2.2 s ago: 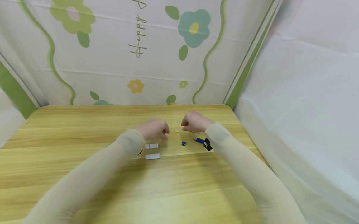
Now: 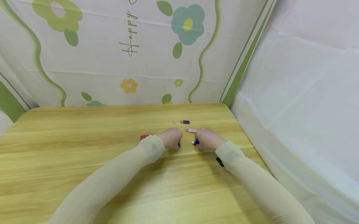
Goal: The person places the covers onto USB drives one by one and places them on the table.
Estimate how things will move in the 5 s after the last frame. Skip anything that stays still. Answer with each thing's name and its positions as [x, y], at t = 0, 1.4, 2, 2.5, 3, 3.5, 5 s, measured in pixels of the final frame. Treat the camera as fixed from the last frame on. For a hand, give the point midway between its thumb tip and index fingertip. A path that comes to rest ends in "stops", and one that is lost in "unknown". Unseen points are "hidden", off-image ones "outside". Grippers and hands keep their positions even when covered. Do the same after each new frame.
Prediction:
blue USB drive: [196, 142] [176, 153] [169, 159] [161, 163] [156, 164] [153, 163] [150, 164]
blue USB cap: [179, 144] [159, 153] [153, 159] [148, 164] [145, 165] stops
left hand: [177, 147] [158, 157] [151, 164] [146, 168] stops
right hand: [198, 146] [176, 157] [168, 163] [160, 167] [156, 168] [153, 166] [151, 167]

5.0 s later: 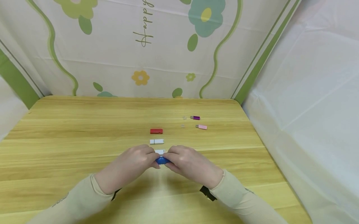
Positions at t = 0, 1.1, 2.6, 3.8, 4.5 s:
blue USB drive: [164, 161] [168, 161] [184, 146] [183, 151] [184, 152]
blue USB cap: [159, 161] [163, 161] [180, 145] hidden hidden
left hand: [159, 165] [161, 165] [182, 147] [181, 153] [180, 153]
right hand: [164, 164] [166, 165] [184, 150] [183, 155] [183, 155]

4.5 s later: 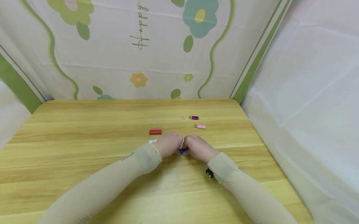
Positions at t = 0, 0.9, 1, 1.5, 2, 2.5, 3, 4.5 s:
pink USB drive: [201, 126] [201, 126] [201, 126] [200, 126] [200, 127] [201, 128] [198, 130] [168, 156]
clear USB cap: [182, 126] [182, 126] [182, 126] [183, 126] [181, 127] [179, 128] [176, 129] [152, 156]
left hand: [178, 153] [182, 129] [182, 127] [183, 127] [183, 128] [180, 129] [173, 132] [150, 160]
right hand: [182, 154] [197, 130] [199, 128] [199, 126] [199, 129] [203, 132] [199, 134] [168, 159]

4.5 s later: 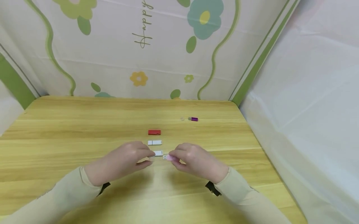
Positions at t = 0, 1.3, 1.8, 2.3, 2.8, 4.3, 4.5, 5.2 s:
pink USB drive: [170, 158] [160, 164] [158, 162] [158, 164] [159, 164] [180, 140] [180, 138] [180, 142]
clear USB cap: [154, 158] [153, 164] [152, 162] [153, 164] [154, 164] [176, 139] [177, 138] hidden
left hand: [152, 162] [152, 168] [151, 166] [150, 168] [153, 169] [175, 144] stops
right hand: [170, 161] [159, 167] [158, 166] [158, 166] [160, 166] [178, 143] [180, 140] [180, 144]

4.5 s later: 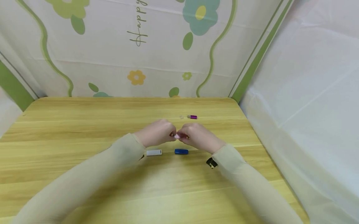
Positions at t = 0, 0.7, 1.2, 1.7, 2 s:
left hand: [174, 141] [175, 142] [173, 143] [178, 127] [182, 117]
right hand: [177, 139] [178, 143] [177, 143] [186, 127] [192, 117]

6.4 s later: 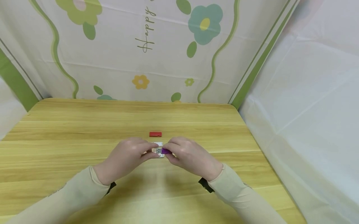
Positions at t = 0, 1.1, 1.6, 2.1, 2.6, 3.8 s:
purple USB drive: [165, 151] [167, 150] [175, 138] [180, 129] [180, 132] [178, 134]
clear USB cap: [158, 151] [161, 149] [171, 138] [177, 129] hidden hidden
left hand: [159, 154] [163, 153] [171, 143] [178, 134] [176, 135] [174, 133]
right hand: [164, 154] [166, 152] [174, 141] [178, 132] [178, 134] [177, 135]

